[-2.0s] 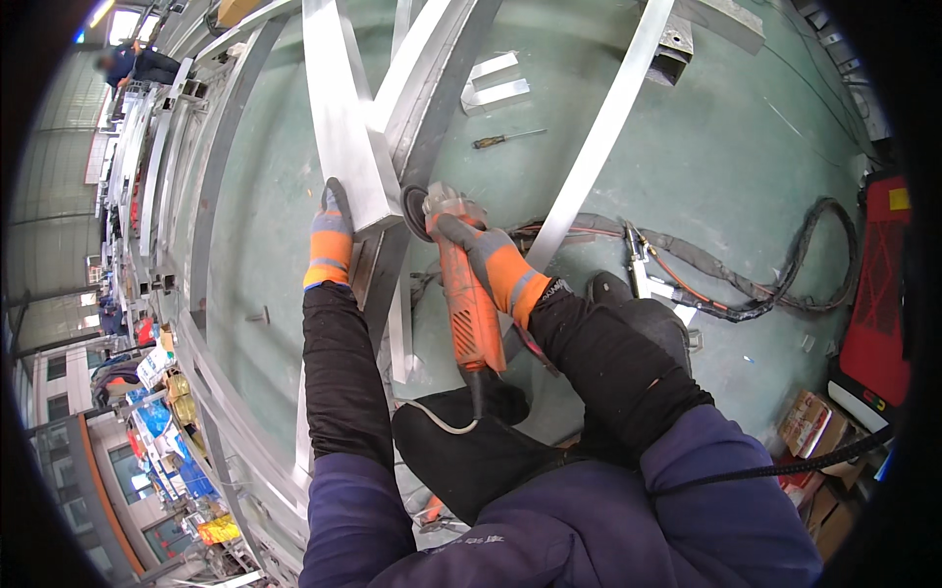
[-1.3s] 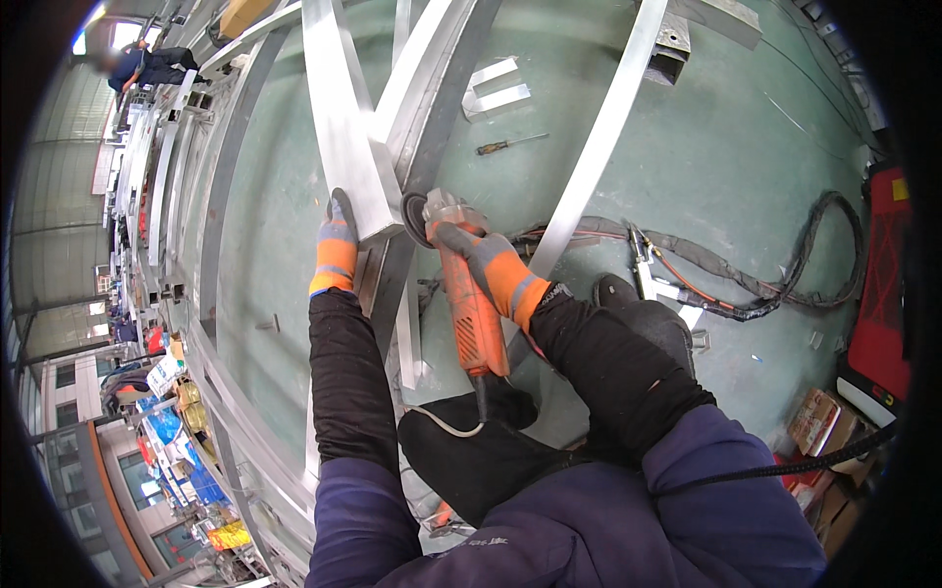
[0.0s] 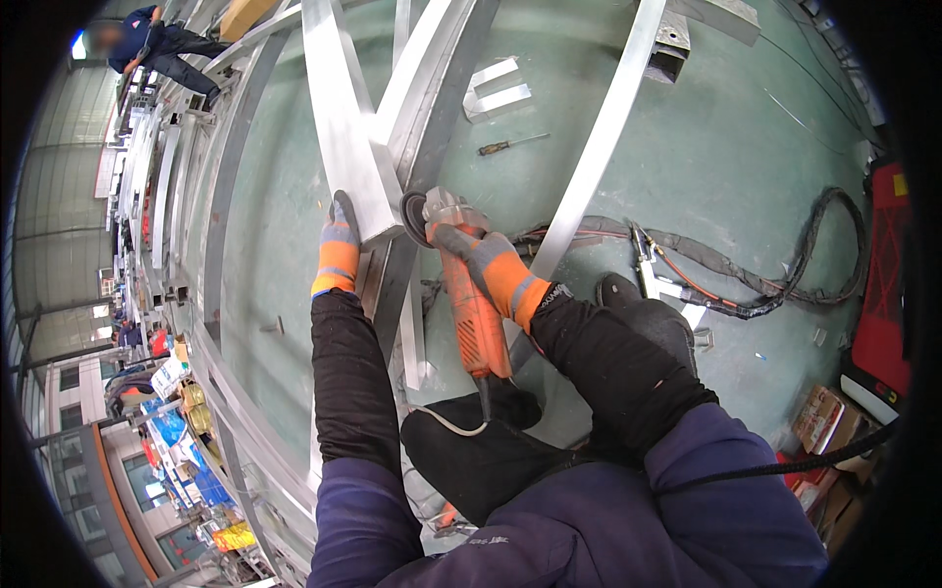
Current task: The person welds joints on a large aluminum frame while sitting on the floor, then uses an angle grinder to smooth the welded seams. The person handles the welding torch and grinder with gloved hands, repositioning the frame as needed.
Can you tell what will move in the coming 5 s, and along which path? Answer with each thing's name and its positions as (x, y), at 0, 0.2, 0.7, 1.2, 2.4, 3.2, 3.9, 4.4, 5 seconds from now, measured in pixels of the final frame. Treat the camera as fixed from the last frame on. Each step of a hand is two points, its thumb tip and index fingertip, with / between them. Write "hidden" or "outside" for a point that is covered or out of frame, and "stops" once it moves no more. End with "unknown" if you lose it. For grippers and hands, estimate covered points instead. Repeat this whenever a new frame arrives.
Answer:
orange angle grinder: (467, 285) (462, 290) (464, 288) (466, 291) (481, 293) (508, 291) (560, 221) (493, 228) (488, 234)
left hand: (343, 214)/(333, 195) (338, 208)/(331, 203) (332, 195)/(337, 201) (333, 199)/(335, 203) (337, 201)/(343, 203) (348, 257)/(364, 233) (436, 232)/(434, 215) (528, 292)/(498, 234) (510, 270)/(514, 249)
right hand: (440, 238)/(450, 254) (437, 231)/(447, 260) (436, 240)/(449, 261) (439, 236)/(446, 262) (454, 241)/(460, 265) (481, 238)/(485, 252) (556, 171)/(540, 178) (480, 218)/(492, 170) (468, 243)/(481, 213)

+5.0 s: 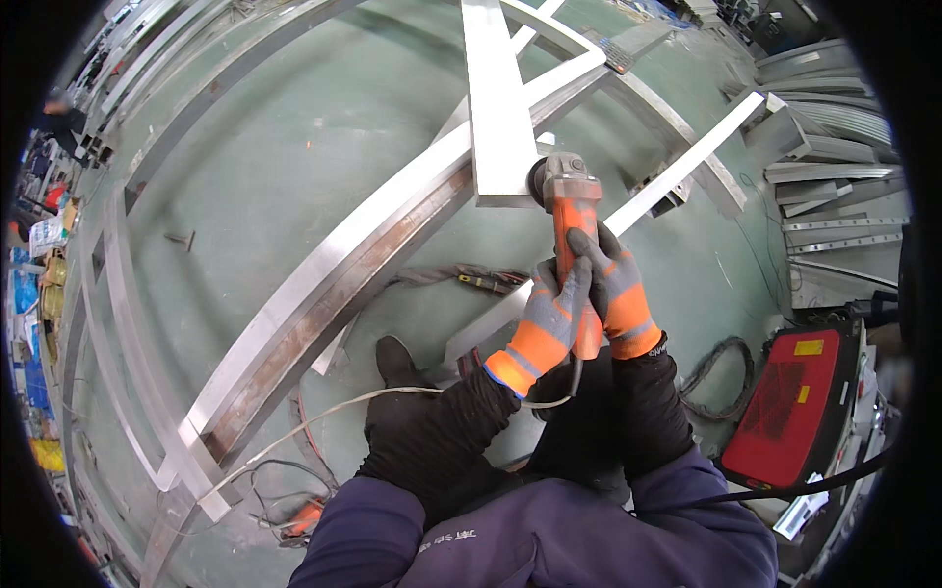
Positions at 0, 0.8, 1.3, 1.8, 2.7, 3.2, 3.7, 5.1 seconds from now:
orange angle grinder: (575, 243) (572, 245) (563, 241) (556, 238) (547, 235) (542, 237) (603, 248) (585, 239)
left hand: (583, 275)/(574, 265) (572, 262)/(568, 270) (565, 259)/(563, 263) (560, 254)/(558, 262) (557, 251)/(554, 259) (551, 253)/(557, 258) (603, 270)/(596, 261) (595, 265)/(586, 258)
right hand: (575, 238)/(572, 226) (567, 238)/(568, 226) (557, 232)/(559, 220) (552, 234)/(554, 220) (543, 238)/(547, 218) (543, 231)/(547, 223) (603, 238)/(602, 228) (585, 234)/(586, 229)

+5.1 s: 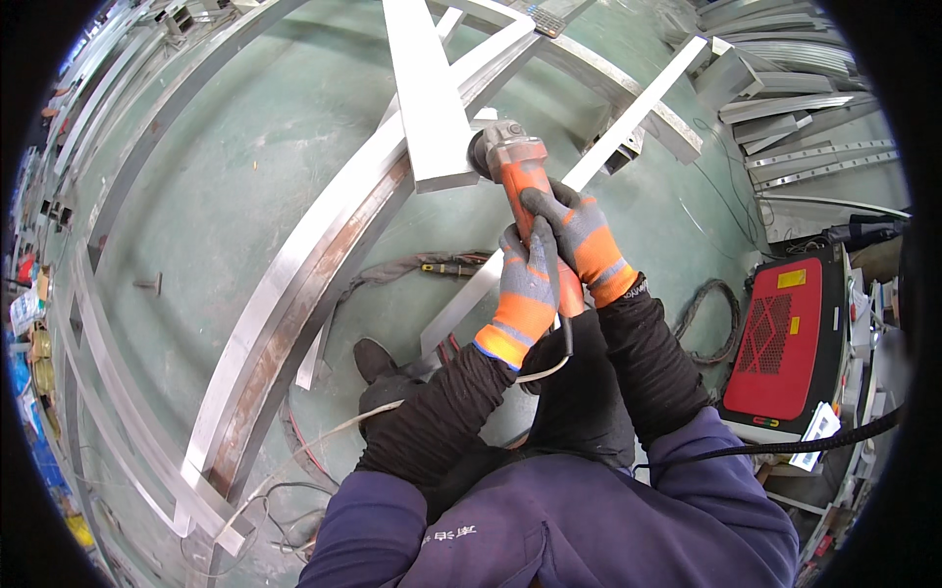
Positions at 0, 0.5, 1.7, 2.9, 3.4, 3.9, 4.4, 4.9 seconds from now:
orange angle grinder: (531, 206) (536, 207) (532, 212) (510, 218) (516, 217) (529, 224) (505, 225) (563, 226)
left hand: (546, 230)/(538, 225) (547, 224)/(538, 232) (547, 237)/(536, 238) (534, 248)/(522, 240) (531, 234)/(523, 238) (551, 249)/(532, 243) (522, 242)/(518, 241) (576, 256)/(553, 241)
right hand: (529, 201)/(532, 196) (534, 204)/(538, 189) (530, 207)/(532, 197) (505, 212)/(510, 201) (513, 214)/(516, 199) (527, 220)/(529, 207) (503, 220)/(505, 202) (564, 221)/(562, 211)

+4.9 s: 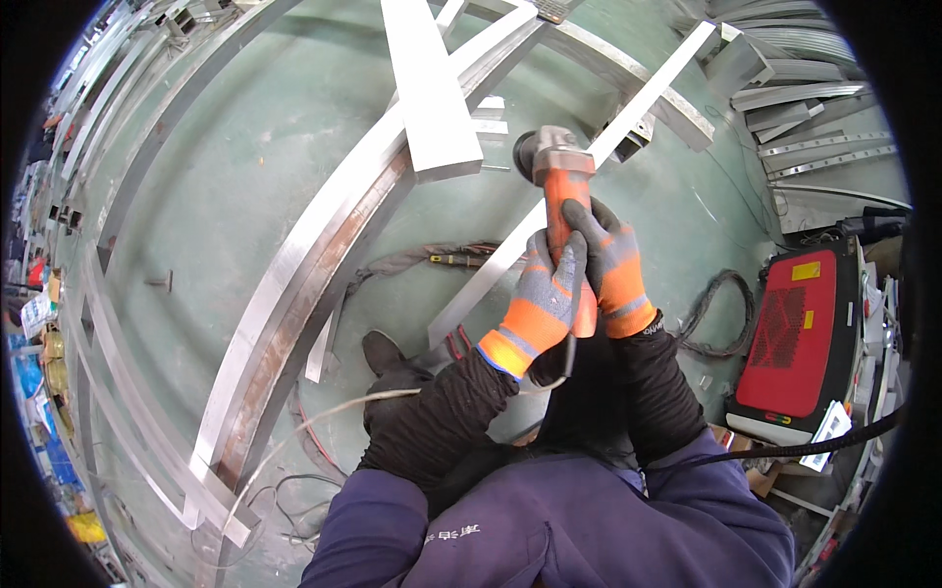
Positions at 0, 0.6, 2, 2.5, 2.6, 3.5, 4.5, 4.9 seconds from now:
orange angle grinder: (568, 216) (555, 204) (523, 203) (557, 204) (551, 213) (572, 196) (640, 202) (640, 205)
curved rectangular aluminum tube: (422, 65) (422, 67) (433, 67) (435, 66) (430, 65) (474, 18) (438, 50) (428, 51)
left hand: (581, 248)/(558, 231) (422, 168)/(434, 180) (452, 200)/(417, 172) (442, 193)/(412, 162) (425, 192)/(395, 162) (489, 94)/(509, 84) (531, 92)/(530, 84) (530, 75)/(527, 70)
right hand: (568, 211)/(567, 201) (573, 160)/(549, 167) (521, 196)/(492, 164) (557, 174)/(547, 180) (555, 180)/(541, 193) (594, 172)/(572, 167) (676, 183)/(649, 169) (678, 183)/(652, 173)

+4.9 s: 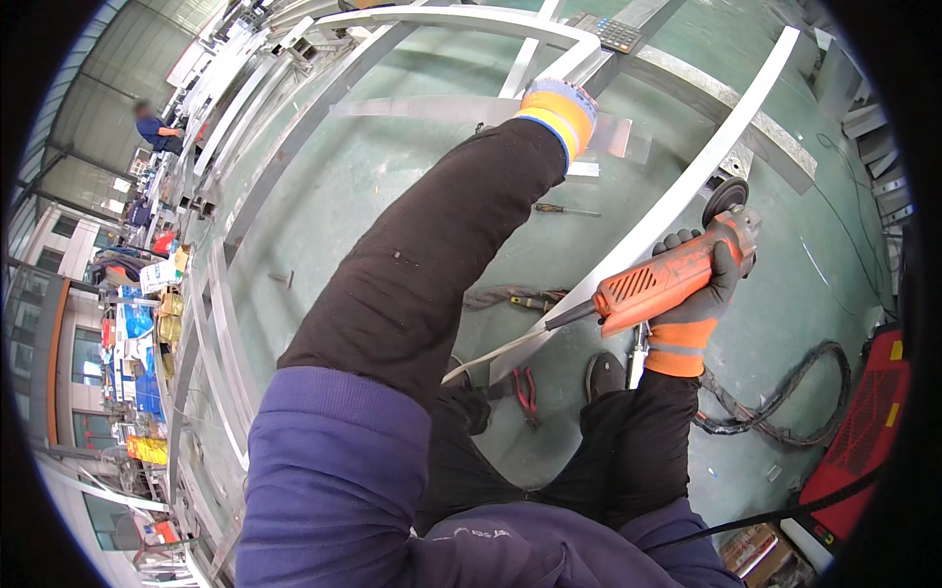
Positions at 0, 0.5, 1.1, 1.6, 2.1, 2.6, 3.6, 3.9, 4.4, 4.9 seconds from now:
orange angle grinder: (680, 272) (664, 261) (654, 245) (633, 235) (615, 230) (621, 234) (502, 278) (490, 274) stops
curved rectangular aluminum tube: (474, 110) (464, 135) (435, 133) (383, 179) (379, 181) (375, 156) (374, 142) stops
left hand: (567, 127)/(569, 119) (548, 216)/(562, 196) (541, 216)/(559, 174) (477, 174)/(462, 126) (478, 172)/(461, 126) (452, 198)/(464, 166) (450, 202)/(452, 150) stops
right hand: (724, 248)/(702, 232) (706, 235)/(689, 205) (678, 212)/(671, 201) (652, 198)/(644, 191) (634, 193)/(629, 184) (644, 196)/(635, 189) (522, 243)/(513, 248) (504, 242)/(500, 246) (497, 243)/(492, 251) (506, 242)/(499, 249)

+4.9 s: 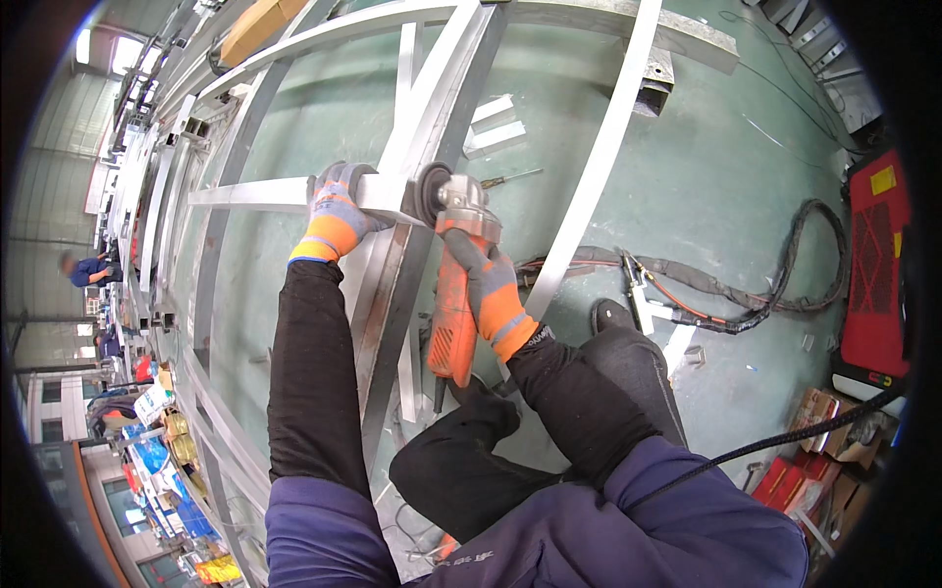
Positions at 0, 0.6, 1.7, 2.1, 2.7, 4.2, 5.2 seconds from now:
orange angle grinder: (458, 279) (452, 280) (453, 306) (450, 303) (458, 299) (463, 281) (478, 301)
right hand: (459, 241)/(455, 250) (444, 261)/(442, 257) (435, 300)/(440, 284) (431, 298)/(438, 276) (440, 289)/(443, 269) (446, 269)/(446, 260) (472, 267)/(469, 271)

